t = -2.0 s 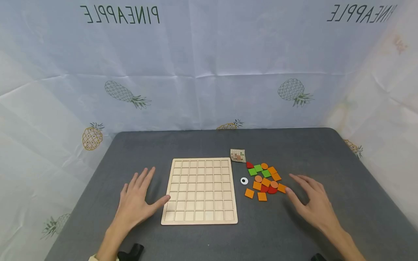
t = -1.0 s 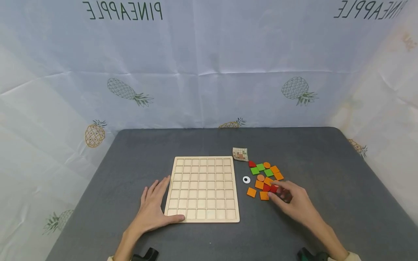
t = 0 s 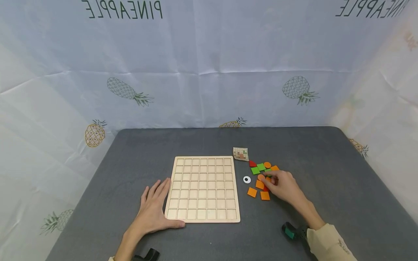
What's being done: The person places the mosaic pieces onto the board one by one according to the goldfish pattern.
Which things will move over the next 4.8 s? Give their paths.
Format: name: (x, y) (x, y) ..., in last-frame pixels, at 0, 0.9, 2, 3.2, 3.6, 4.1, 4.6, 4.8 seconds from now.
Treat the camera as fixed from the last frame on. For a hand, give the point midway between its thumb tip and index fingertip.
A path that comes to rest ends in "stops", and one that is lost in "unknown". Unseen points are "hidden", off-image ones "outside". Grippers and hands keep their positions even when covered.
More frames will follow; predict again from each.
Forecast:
peach round mosaic piece: (261, 177) (260, 175) (240, 175) (188, 184) (177, 191) stops
right hand: (263, 179) (260, 178) (238, 178) (186, 187) (175, 193) stops

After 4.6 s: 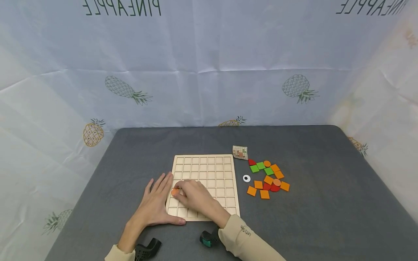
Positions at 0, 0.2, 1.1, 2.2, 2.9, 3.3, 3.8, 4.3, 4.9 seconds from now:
right hand: (173, 194) (172, 194) (173, 191) (222, 166) (254, 160) (266, 160) (267, 164) stops

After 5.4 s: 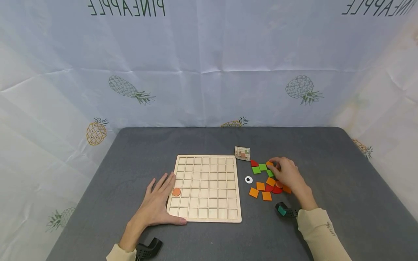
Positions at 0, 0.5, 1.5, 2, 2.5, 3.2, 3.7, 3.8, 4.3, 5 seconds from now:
orange round mosaic piece: (270, 164) (270, 163) (267, 162) (259, 159) (244, 159) (217, 162) (196, 170) (193, 172) (184, 174) (180, 175)
right hand: (270, 166) (270, 166) (266, 165) (258, 162) (243, 162) (214, 165) (193, 173) (190, 175) (180, 177) (176, 176)

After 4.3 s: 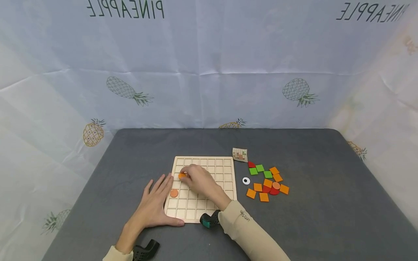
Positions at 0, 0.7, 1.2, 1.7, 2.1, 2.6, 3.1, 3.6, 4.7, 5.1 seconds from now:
right hand: (178, 178) (173, 177) (173, 176) (174, 177) (177, 175) (189, 174) (220, 174) (256, 175) (278, 187) (277, 188)

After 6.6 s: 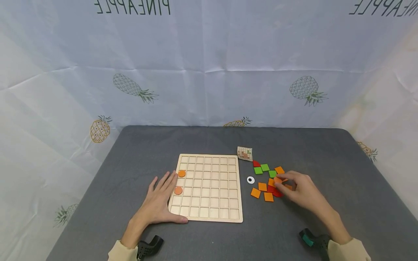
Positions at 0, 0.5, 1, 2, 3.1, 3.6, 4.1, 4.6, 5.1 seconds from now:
peach round mosaic piece: (278, 181) (269, 179) (251, 179) (197, 192) (186, 199) stops
right hand: (277, 186) (268, 184) (249, 184) (192, 196) (183, 204) (183, 204) (183, 205) (183, 205) (196, 199)

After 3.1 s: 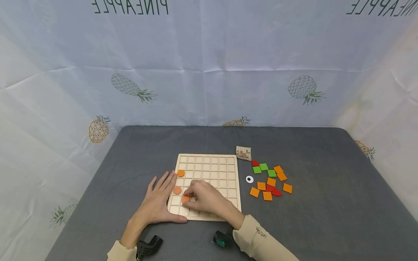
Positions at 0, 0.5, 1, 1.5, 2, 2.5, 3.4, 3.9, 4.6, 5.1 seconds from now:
right hand: (183, 204) (182, 204) (182, 204) (182, 204) (195, 199) (228, 193) (274, 194) (276, 197) (275, 203) (276, 204)

